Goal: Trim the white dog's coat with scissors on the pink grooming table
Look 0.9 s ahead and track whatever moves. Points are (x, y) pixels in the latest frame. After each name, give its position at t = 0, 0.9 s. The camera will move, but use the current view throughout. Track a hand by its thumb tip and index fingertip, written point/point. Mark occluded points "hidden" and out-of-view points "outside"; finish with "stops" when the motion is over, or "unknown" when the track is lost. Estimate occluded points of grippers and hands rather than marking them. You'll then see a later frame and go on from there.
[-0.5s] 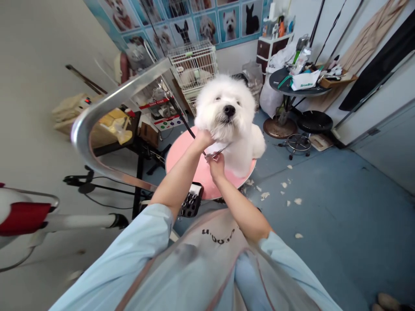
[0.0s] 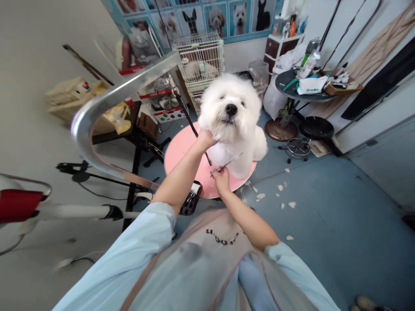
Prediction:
steel grooming scissors: (226, 164) (260, 180)
right hand: (213, 170)/(217, 168) (263, 194)/(264, 184)

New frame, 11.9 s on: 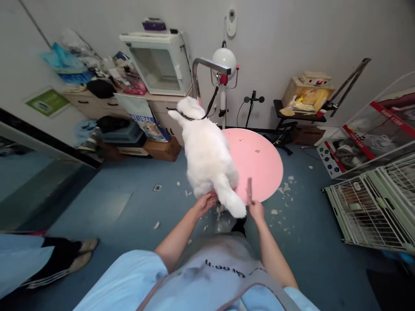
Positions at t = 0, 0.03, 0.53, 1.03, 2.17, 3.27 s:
steel grooming scissors: (250, 193) (255, 198) (259, 233) (243, 268) hidden (217, 202)
metal grooming comb: hidden hidden hidden (218, 245) hidden (226, 215)
left hand: (214, 192)/(220, 195) (214, 192)/(220, 195) (232, 212)/(229, 216) (210, 226)/(208, 233) (232, 184)/(230, 197) (196, 165)/(199, 172)
right hand: (249, 204)/(250, 209) (251, 207)/(252, 213) (255, 250)/(254, 250) (248, 255)/(243, 258) unknown

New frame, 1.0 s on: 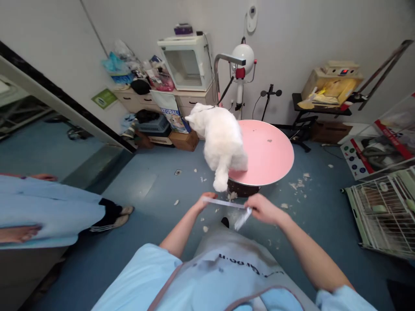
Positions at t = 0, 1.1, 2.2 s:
steel grooming scissors: (243, 218) hidden (227, 176)
metal grooming comb: (225, 203) hidden (234, 187)
fluffy white dog: (220, 141) (221, 134) (226, 133)
left hand: (220, 192)/(217, 196) (239, 151)/(236, 160) (211, 134)/(213, 137)

